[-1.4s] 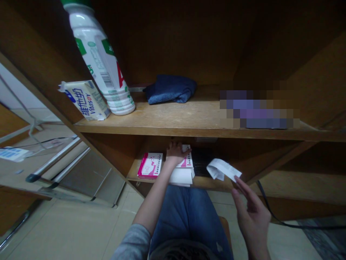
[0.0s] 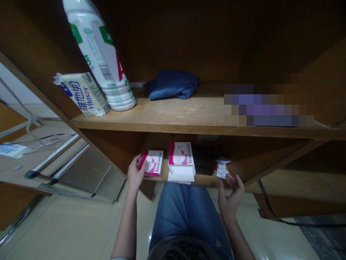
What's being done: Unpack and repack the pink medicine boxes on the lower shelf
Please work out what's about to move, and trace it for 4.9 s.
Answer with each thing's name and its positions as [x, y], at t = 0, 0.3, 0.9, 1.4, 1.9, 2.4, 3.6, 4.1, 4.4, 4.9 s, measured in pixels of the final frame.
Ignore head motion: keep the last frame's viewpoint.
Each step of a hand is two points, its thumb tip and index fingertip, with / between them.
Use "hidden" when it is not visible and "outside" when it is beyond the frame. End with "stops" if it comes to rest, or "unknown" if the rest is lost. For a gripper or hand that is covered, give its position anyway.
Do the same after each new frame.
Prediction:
pink and white medicine box: [152, 162] [151, 162] [150, 163] [171, 149] [182, 149] stops
left hand: [145, 161]/[141, 155] [147, 164]/[141, 157] [144, 163]/[139, 158] [166, 151]/[158, 145] [177, 156]/[171, 148] [173, 159]/[170, 151] [170, 174]/[167, 163] [174, 164]/[174, 155] [164, 163]/[163, 154] [192, 146]/[189, 134]
right hand: [217, 182]/[233, 174] [159, 206]/[161, 184] [148, 195]/[157, 171] [177, 186]/[182, 164] [194, 178]/[198, 161] [196, 173]/[197, 163] [193, 180]/[190, 177] [183, 187]/[184, 166] [202, 185]/[204, 166] [193, 178]/[186, 168]

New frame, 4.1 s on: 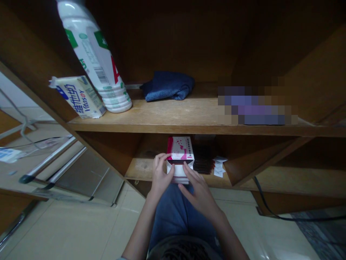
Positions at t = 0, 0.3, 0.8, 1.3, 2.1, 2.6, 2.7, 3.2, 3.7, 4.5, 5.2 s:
pack of dark brown vials: hidden hidden hidden [181, 161] [181, 164] [182, 171] [182, 172] [211, 187] [210, 152] [206, 149] [206, 150]
left hand: [172, 164]/[171, 155] [162, 163]/[160, 154] [189, 145]/[186, 134] [192, 145]/[185, 139] [191, 144]/[185, 140] [193, 144]/[185, 138] stops
right hand: [180, 186]/[181, 166] [199, 183]/[201, 165] [190, 177]/[183, 167] [191, 169]/[183, 162] [188, 172]/[184, 169] [190, 169]/[184, 172] [189, 171]/[185, 174] [226, 191]/[218, 187] [214, 153]/[217, 152] [210, 148]/[212, 144] [190, 172]/[187, 171]

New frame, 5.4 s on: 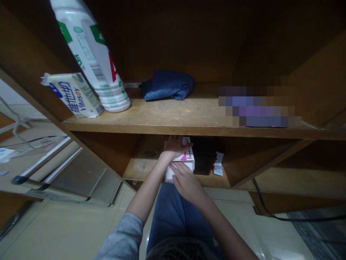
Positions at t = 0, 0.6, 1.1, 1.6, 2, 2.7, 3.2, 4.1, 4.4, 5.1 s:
pink and white medicine box: [181, 151] [182, 151] [182, 151] [181, 151] [181, 151] [181, 150] [179, 146] [174, 145] stops
folded white paper leaflet: hidden hidden hidden [178, 170] [237, 163] [219, 169] stops
left hand: [192, 144]/[183, 138] [194, 144]/[184, 136] [193, 144]/[184, 138] [193, 144]/[183, 138] [193, 145]/[183, 137] [192, 144]/[187, 138] [190, 158]/[187, 155] [183, 151]/[184, 145] [196, 168]/[195, 153] [207, 168]/[189, 150]
right hand: [174, 177]/[169, 167] [170, 160]/[167, 153] [170, 159]/[170, 154] [182, 182]/[171, 176] [233, 179]/[227, 172] [195, 188]/[191, 185] [179, 187]/[175, 181] [175, 176]/[169, 171] [218, 157]/[217, 154] [213, 146]/[217, 141]

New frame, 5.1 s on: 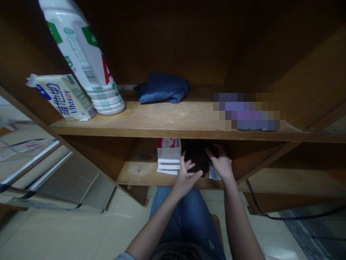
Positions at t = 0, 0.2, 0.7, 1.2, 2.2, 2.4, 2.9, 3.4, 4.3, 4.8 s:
pack of dark brown vials: [198, 153] [199, 156] [189, 166] [189, 181] [187, 171] [187, 170] [189, 172] [189, 187] [189, 176] [189, 178]
left hand: [202, 171]/[185, 153] [197, 164]/[184, 152] [184, 173]/[179, 159] [180, 176]/[182, 167] [185, 174]/[180, 160] [186, 177]/[180, 160] [189, 187]/[186, 166] [187, 193]/[187, 168] [185, 176]/[184, 173] [186, 177]/[185, 173]
right hand: [208, 149]/[212, 144] [211, 154]/[218, 146] [193, 171]/[200, 151] [193, 176]/[191, 160] [191, 173]/[189, 160] [192, 173]/[191, 159] [193, 183]/[194, 160] [196, 188]/[191, 167] [210, 169]/[212, 164] [214, 163]/[217, 162]

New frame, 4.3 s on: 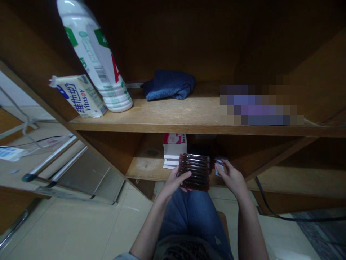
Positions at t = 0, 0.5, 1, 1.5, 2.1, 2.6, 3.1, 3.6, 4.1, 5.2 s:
pack of dark brown vials: [195, 172] [195, 173] [196, 174] [196, 172] [193, 167] [194, 170] [196, 171] [196, 173] [189, 169] [175, 167]
folded white paper leaflet: [220, 166] [220, 164] [226, 163] [208, 157] [203, 159] [203, 162] [201, 167] [202, 169] [194, 164] [176, 154]
left hand: [190, 171]/[190, 168] [191, 173]/[191, 169] [193, 173]/[192, 170] [194, 174]/[191, 169] [191, 174]/[188, 165] [194, 178]/[191, 168] [195, 181]/[192, 169] [194, 182]/[191, 169] [187, 174]/[180, 164] [161, 153]/[165, 153]
right hand: [216, 165]/[219, 161] [221, 160]/[223, 159] [231, 158]/[237, 155] [211, 164]/[219, 156] [202, 167]/[211, 152] [201, 171]/[209, 150] [197, 176]/[209, 149] [197, 178]/[213, 149] [192, 172]/[191, 165] [178, 159]/[177, 168]

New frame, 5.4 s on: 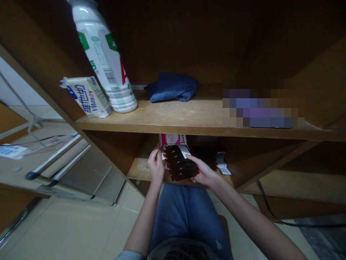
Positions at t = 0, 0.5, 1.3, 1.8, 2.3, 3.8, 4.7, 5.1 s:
pink and white medicine box: [173, 142] [179, 142] [176, 141] [178, 148] [180, 149] [182, 147] [179, 155] [178, 153]
pack of dark brown vials: [181, 163] [183, 162] [180, 152] [181, 144] [181, 143] [183, 138] hidden hidden
left hand: [160, 151]/[164, 149] [166, 153]/[170, 151] [167, 148]/[167, 148] [170, 144]/[171, 143] [172, 143]/[167, 136] [178, 153]/[173, 138] [180, 164]/[173, 154] [178, 155]/[170, 150]
right hand: [184, 157]/[182, 163] [188, 155]/[184, 159] [187, 158]/[196, 147] [191, 144]/[192, 137] [194, 141]/[190, 136] [185, 149]/[184, 143] [189, 158]/[186, 156] [186, 158]/[187, 156]

